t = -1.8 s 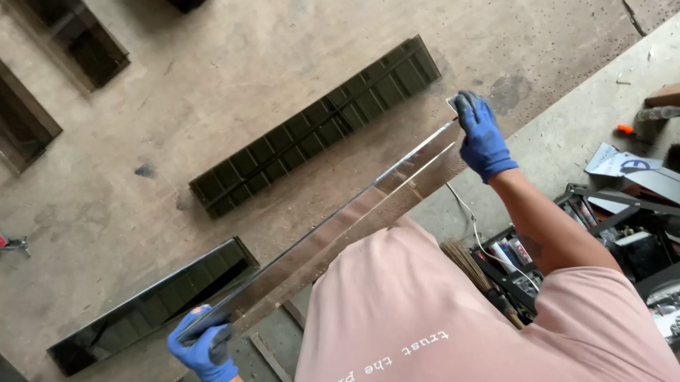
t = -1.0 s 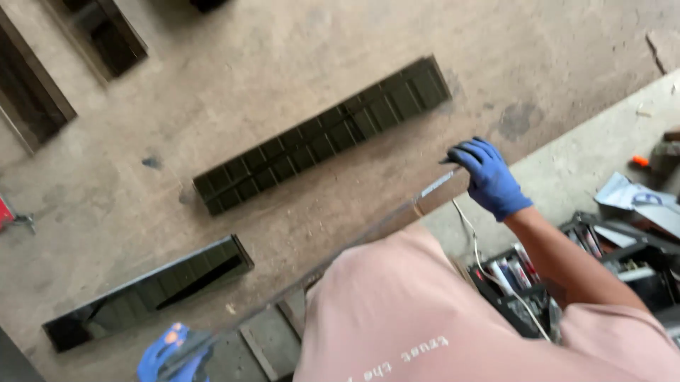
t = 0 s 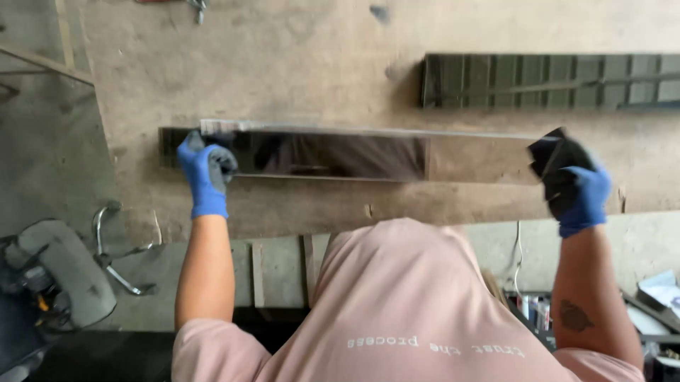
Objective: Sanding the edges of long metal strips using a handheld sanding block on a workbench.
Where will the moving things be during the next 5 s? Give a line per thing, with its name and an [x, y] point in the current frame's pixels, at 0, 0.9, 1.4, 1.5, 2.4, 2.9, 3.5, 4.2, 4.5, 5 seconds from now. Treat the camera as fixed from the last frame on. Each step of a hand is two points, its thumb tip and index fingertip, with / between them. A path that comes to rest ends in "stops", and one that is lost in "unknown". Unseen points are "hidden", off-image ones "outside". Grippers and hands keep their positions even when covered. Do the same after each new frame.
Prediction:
long tinted glass strip: [377, 155] [286, 157] [290, 161] stops
long tinted glass strip: [563, 82] [563, 82] [563, 82] [563, 82] [610, 90] [651, 115] [668, 184] [670, 161] outside outside
dark sanding block: [550, 154] [446, 147] outside [660, 163] [657, 174] [657, 174] [657, 174] [657, 174] [666, 170] outside
left hand: [221, 150]/[215, 152] [160, 124]/[143, 121] [447, 66]/[419, 54] [458, 63]/[425, 48] [460, 101]/[430, 98] [442, 105]/[428, 99] [469, 119]/[538, 117] [586, 190]/[584, 194] [639, 180]/[646, 194] [652, 194]/outside
right hand: [559, 172]/[560, 135] [444, 163]/[446, 137] [666, 172]/outside [640, 167]/outside outside outside outside outside [662, 172]/outside outside

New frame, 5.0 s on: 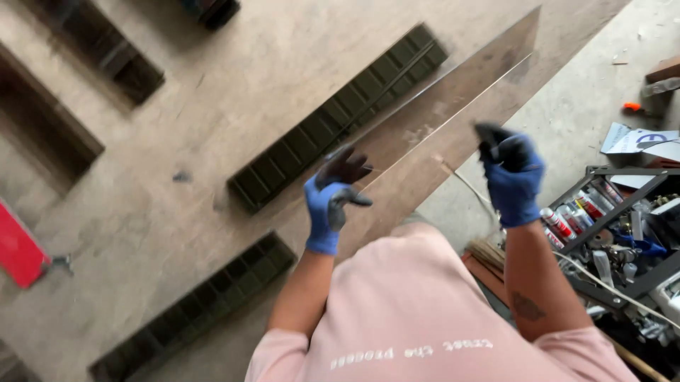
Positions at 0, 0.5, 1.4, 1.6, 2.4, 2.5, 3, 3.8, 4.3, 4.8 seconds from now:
long tinted glass strip: [436, 115] [406, 133] [409, 135] [405, 131] [396, 139] [389, 147] [403, 147] [402, 160] [422, 155] [412, 146]
dark sanding block: [492, 143] [354, 163] [369, 150] [383, 132] [519, 27] [505, 37] [539, 30] [531, 39] [582, 12] [527, 43]
left hand: [358, 198]/[355, 152] [338, 214]/[341, 202] [324, 224]/[328, 211] [336, 228]/[337, 215] [302, 220]/[293, 202] [302, 227]/[289, 210] [260, 224]/[273, 226] [299, 215]/[305, 226] [333, 220]/[322, 210] [336, 207]/[332, 196]
right hand: [476, 142]/[493, 148] [351, 184]/[318, 161] [363, 169]/[340, 157] [382, 152]/[360, 131] [529, 49]/[505, 16] [521, 47]/[489, 32] [551, 42]/[531, 17] [556, 52]/[527, 25] [609, 28]/[577, 3] [552, 53]/[526, 32]

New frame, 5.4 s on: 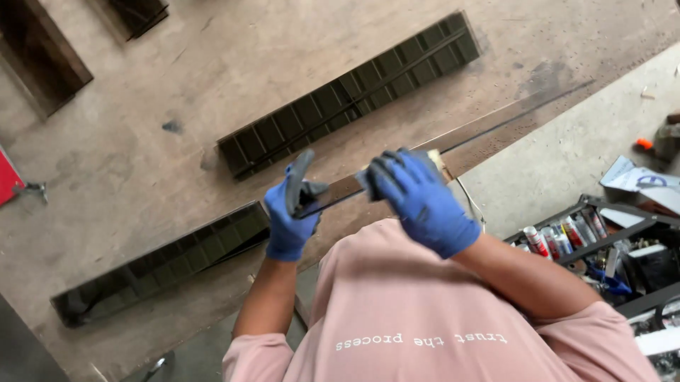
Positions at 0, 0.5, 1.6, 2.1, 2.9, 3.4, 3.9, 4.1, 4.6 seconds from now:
long tinted glass strip: [452, 143] [404, 167] [393, 177] [405, 177] [441, 145] [445, 142] [426, 150] [437, 153] [445, 151]
dark sanding block: [398, 175] [363, 189] [342, 188] [340, 201] [537, 111] [560, 98] [608, 79] [583, 89] [491, 124]
left hand: [330, 188]/[325, 174] [307, 194]/[293, 153] [300, 192]/[298, 179] [308, 199]/[305, 187] [324, 186]/[322, 183] [319, 179]/[320, 183] [308, 180]/[297, 211] [320, 186]/[323, 203] [328, 186]/[327, 194]
right hand: [386, 198]/[371, 171] [366, 210]/[338, 180] [337, 197]/[322, 183] [338, 211]/[312, 195] [518, 118]/[522, 105] [558, 110]/[549, 87] [601, 105]/[615, 56] [601, 112]/[587, 78] [479, 130]/[470, 120]

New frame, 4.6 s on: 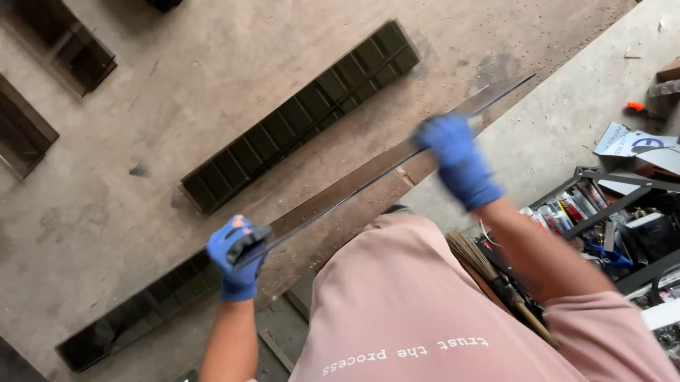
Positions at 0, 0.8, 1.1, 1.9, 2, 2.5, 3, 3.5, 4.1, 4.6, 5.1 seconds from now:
long tinted glass strip: [382, 172] [343, 176] [329, 176] [346, 191] [349, 192] [358, 187] [363, 161] [357, 194] [385, 160] [393, 146] [402, 140]
dark sanding block: [436, 132] [393, 221] [324, 252] [326, 258] [327, 260] [394, 252] [288, 238] [333, 187] [398, 122] [479, 53] [516, 27]
left hand: [267, 224]/[271, 231] [275, 241]/[274, 241] [266, 238]/[264, 242] [272, 263]/[286, 256] [276, 263]/[291, 255] [295, 275]/[298, 250] [303, 252]/[304, 248] [302, 278]/[307, 248] [307, 256]/[310, 243] [304, 242]/[304, 238] [304, 239]/[301, 219]
right hand: [425, 139]/[415, 131] [403, 232]/[385, 189] [323, 263]/[307, 214] [319, 261]/[311, 242] [319, 261]/[315, 243] [400, 281]/[402, 214] [286, 274]/[265, 262] [330, 205]/[306, 191] [393, 133]/[369, 121] [489, 73]/[452, 62] [530, 45]/[491, 22]

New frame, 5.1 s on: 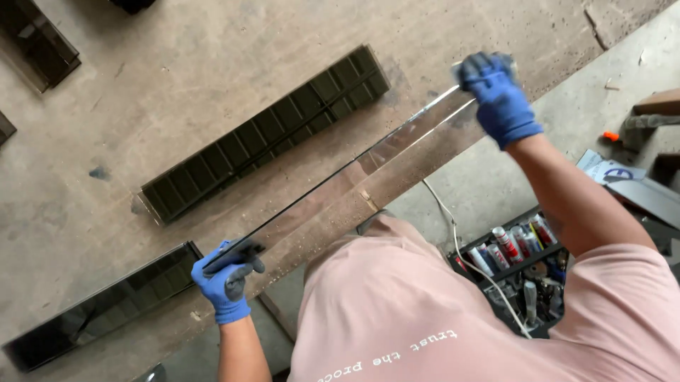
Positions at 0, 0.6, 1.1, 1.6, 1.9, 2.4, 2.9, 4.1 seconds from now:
long tinted glass strip: [361, 172] [365, 164] [366, 181] [369, 179] [368, 185] [333, 197] [309, 215] [338, 187]
dark sanding block: [481, 71] [521, 60] [543, 49] [469, 108] [436, 139] [265, 240] [258, 244] [261, 226]
left hand: [251, 266]/[251, 245] [222, 246]/[235, 258] [249, 267]/[247, 254] [254, 266]/[249, 257] [257, 264]/[250, 250] [242, 239]/[233, 221] [236, 251]/[224, 210] [247, 237]/[247, 234]
right hand: [494, 90]/[457, 64] [545, 75]/[516, 45] [565, 66]/[540, 32] [470, 118]/[445, 113] [427, 149]/[408, 135] [250, 263]/[230, 252] [261, 260]/[229, 247] [274, 245]/[252, 231]

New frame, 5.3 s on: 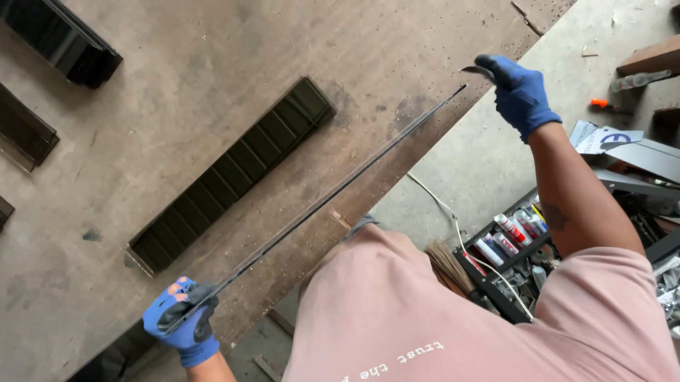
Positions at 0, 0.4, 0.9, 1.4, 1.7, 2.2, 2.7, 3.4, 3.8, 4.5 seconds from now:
long tinted glass strip: [324, 202] [327, 205] [314, 208] [324, 202] [325, 197] [211, 287] [123, 357] [115, 364] stops
dark sanding block: [480, 70] [469, 86] [448, 101] [485, 33] [426, 74] stops
left hand: [188, 284]/[191, 307] [198, 290]/[194, 308] [205, 293]/[197, 317] [222, 308]/[220, 305] [230, 291]/[228, 284] [97, 375]/[93, 363] outside outside [128, 256]/[129, 248] [130, 244]/[139, 242]
right hand: [512, 92]/[481, 59] [483, 98]/[461, 79] [456, 109]/[445, 95] [491, 47]/[485, 19] [417, 71]/[413, 63] [306, 191]/[307, 189] [166, 298]/[182, 286] [175, 307]/[181, 278] [264, 165]/[281, 130] [314, 120]/[322, 91]

